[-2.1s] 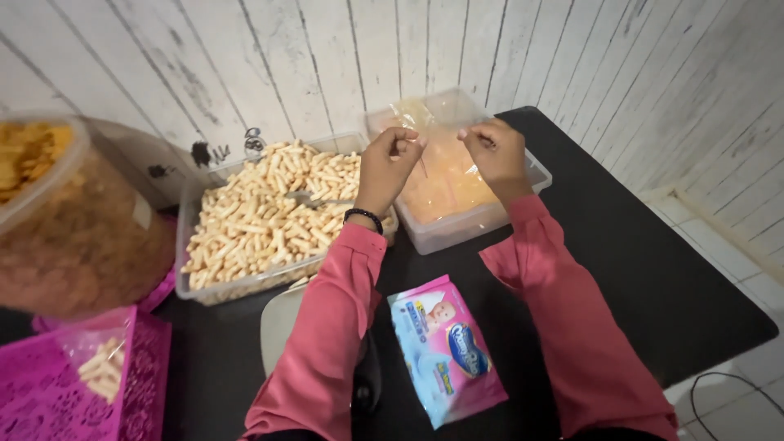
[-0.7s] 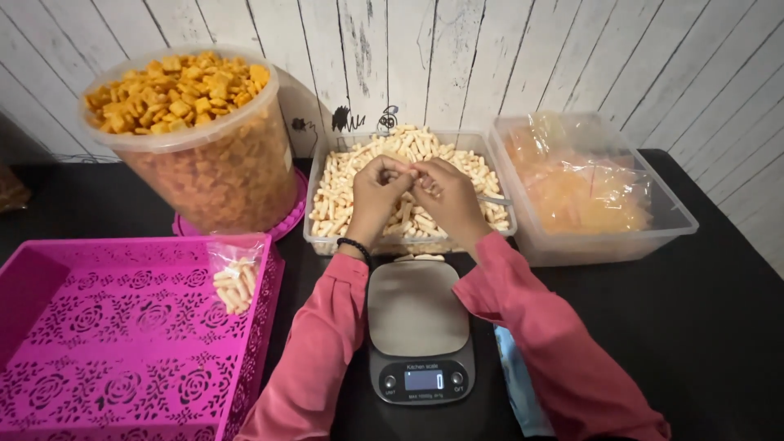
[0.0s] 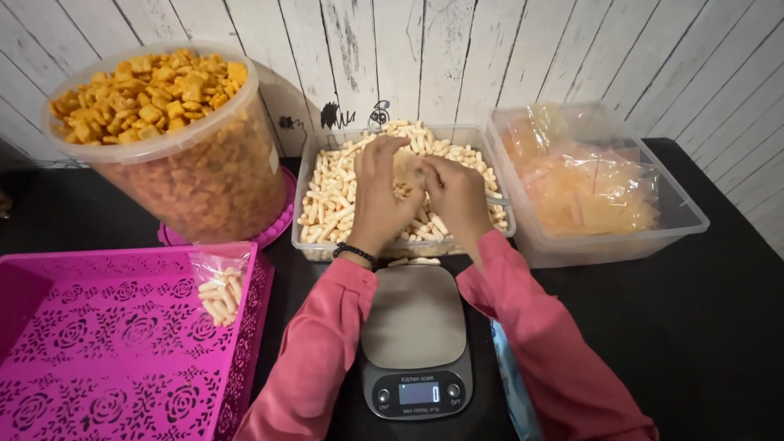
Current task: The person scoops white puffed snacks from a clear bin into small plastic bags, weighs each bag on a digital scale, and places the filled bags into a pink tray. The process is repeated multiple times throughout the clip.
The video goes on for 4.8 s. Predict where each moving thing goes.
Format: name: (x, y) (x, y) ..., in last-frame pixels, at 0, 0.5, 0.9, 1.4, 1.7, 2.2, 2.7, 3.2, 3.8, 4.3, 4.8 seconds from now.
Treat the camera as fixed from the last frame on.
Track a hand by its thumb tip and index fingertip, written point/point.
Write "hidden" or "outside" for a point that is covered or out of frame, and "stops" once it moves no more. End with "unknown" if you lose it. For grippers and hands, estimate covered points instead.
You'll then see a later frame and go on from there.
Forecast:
small clear zip bag: (409, 179) (415, 181) (365, 169) (344, 179) (349, 181) (348, 179) (347, 180) (348, 182) (363, 181) (390, 178) (389, 165)
metal spoon: (494, 201) (494, 201) (452, 191) (443, 179) (441, 161) (501, 170) (461, 187) (433, 178) (446, 160) (437, 157) (412, 147)
left hand: (420, 189)/(409, 144) (424, 194)/(411, 144) (399, 177)/(359, 136) (367, 181)/(321, 152) (371, 185)/(332, 158) (371, 185)/(332, 159) (369, 185)/(332, 160) (372, 186)/(333, 159) (384, 196)/(353, 151) (408, 194)/(389, 153) (401, 179)/(377, 137)
right hand: (424, 168)/(419, 159) (428, 173)/(422, 156) (482, 187)/(494, 170) (470, 189)/(471, 187) (470, 151)/(464, 166) (544, 108)/(534, 129) (500, 146)/(495, 160) (468, 153)/(460, 164) (493, 142)/(483, 150) (475, 134)/(465, 144) (437, 139)/(434, 137)

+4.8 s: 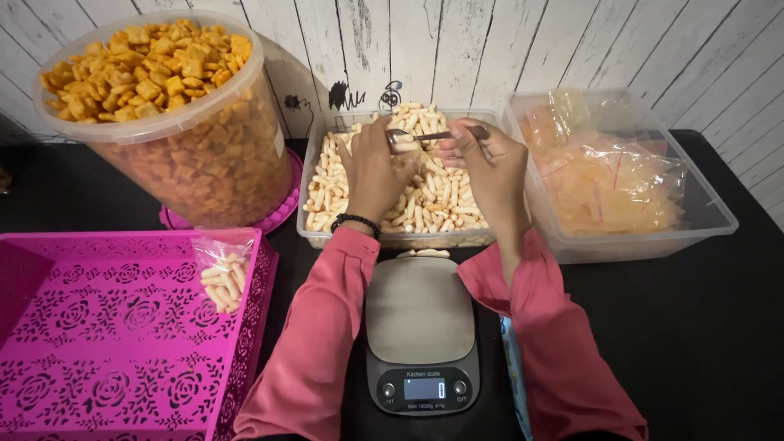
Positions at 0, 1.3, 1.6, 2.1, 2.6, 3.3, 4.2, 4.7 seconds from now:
small clear zip bag: (402, 152) (364, 152) (379, 150) (385, 149) (363, 140) (386, 145) (412, 138) (392, 132)
metal spoon: (431, 136) (461, 146) (471, 129) (424, 135) (480, 151) (488, 133) (469, 118) (490, 120)
left hand: (413, 167)/(390, 121) (389, 162)/(359, 123) (403, 166)/(373, 122) (408, 158)/(380, 119) (384, 142)/(355, 114) (410, 159)/(378, 115) (433, 142)/(400, 102) (414, 128)/(382, 99)
right hand: (456, 127)/(453, 125) (506, 140)/(495, 143) (523, 117)/(511, 123) (455, 129)/(450, 125) (507, 128)/(497, 139) (541, 118)/(526, 127) (506, 114)/(498, 112) (538, 105)/(525, 111)

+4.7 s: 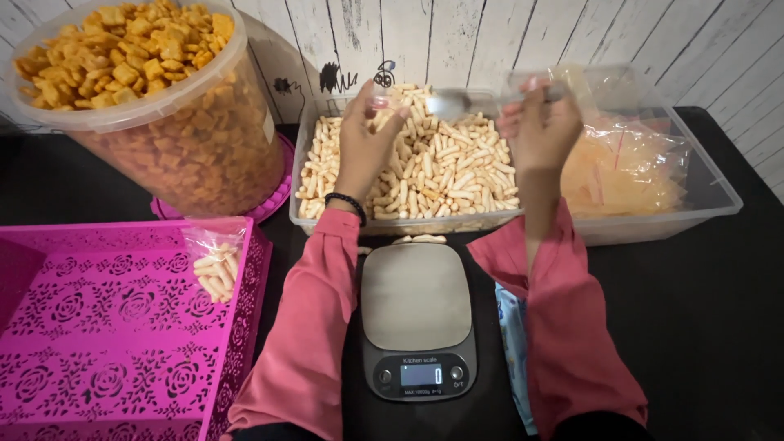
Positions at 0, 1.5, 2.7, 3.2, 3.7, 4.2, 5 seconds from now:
small clear zip bag: (383, 115) (393, 133) (424, 188) (427, 229) (419, 264) (414, 272) (414, 264)
metal spoon: (486, 100) (456, 103) hidden (456, 150) stops
left hand: (406, 110)/(373, 80) (411, 136)/(382, 96) (434, 170)/(420, 181) (423, 210)/(419, 205) (405, 240)/(407, 235) (390, 251)/(390, 241) (310, 249)/(311, 247)
right hand: (535, 84)/(522, 90) (505, 93)/(492, 95) (434, 187)/(436, 164) (436, 210)/(435, 199) (426, 234)/(425, 227) (427, 236)/(426, 227) (476, 234)/(468, 235)

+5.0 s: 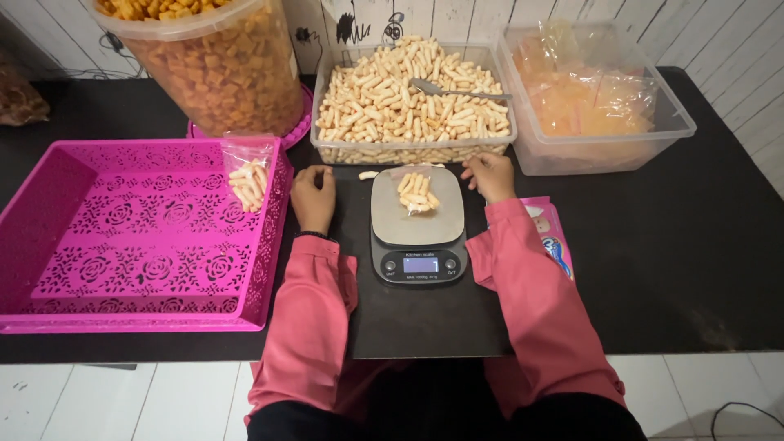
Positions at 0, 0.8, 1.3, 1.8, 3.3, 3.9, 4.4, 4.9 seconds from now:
small clear zip bag: (416, 191) (416, 191) (421, 159) (429, 146) (227, 182) (244, 194) (243, 185) (245, 191)
left hand: (327, 171)/(327, 171) (373, 156)/(373, 153) (423, 138)/(420, 128) (420, 127)/(417, 125) (193, 165)/(193, 161) (228, 178)/(227, 172) (218, 160)/(209, 147) (352, 165)/(355, 157)
right hand: (471, 162)/(464, 165) (425, 168)/(429, 167) (422, 133)/(425, 131) (440, 116)/(441, 116) (224, 165)/(231, 167) (253, 177)/(263, 175) (265, 161)/(272, 150) (438, 138)/(441, 138)

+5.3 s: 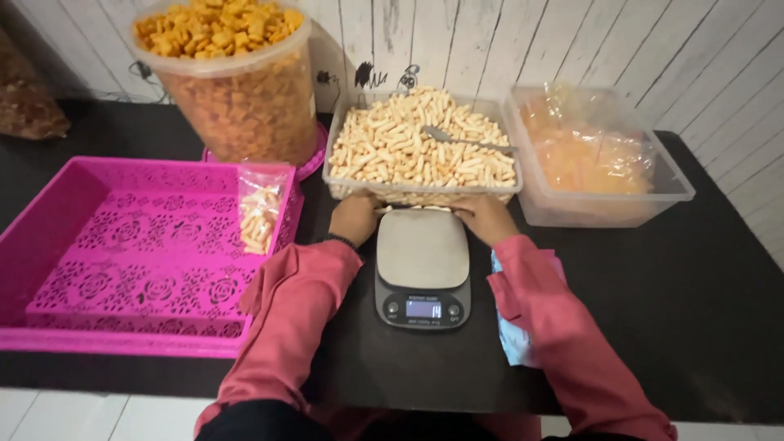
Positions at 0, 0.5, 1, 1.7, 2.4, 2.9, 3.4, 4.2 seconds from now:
white puffed snack stick: (382, 211) (392, 219) (406, 174) hidden hidden hidden hidden hidden
pair of white puffed snack sticks: (437, 208) (434, 214) (433, 215) (453, 170) hidden hidden hidden hidden
left hand: (381, 211)/(383, 206) (386, 224)/(387, 217) (405, 182)/(403, 171) (390, 212)/(393, 207) (361, 220)/(353, 200) (397, 174)/(392, 170) (395, 201)/(394, 200) (371, 188)/(377, 191)
right hand: (457, 212)/(447, 204) (445, 218)/(438, 203) (442, 220)/(439, 210) (451, 181)/(445, 169) (407, 213)/(413, 213) (438, 145)/(444, 122) (475, 205)/(471, 207) (481, 184)/(470, 190)

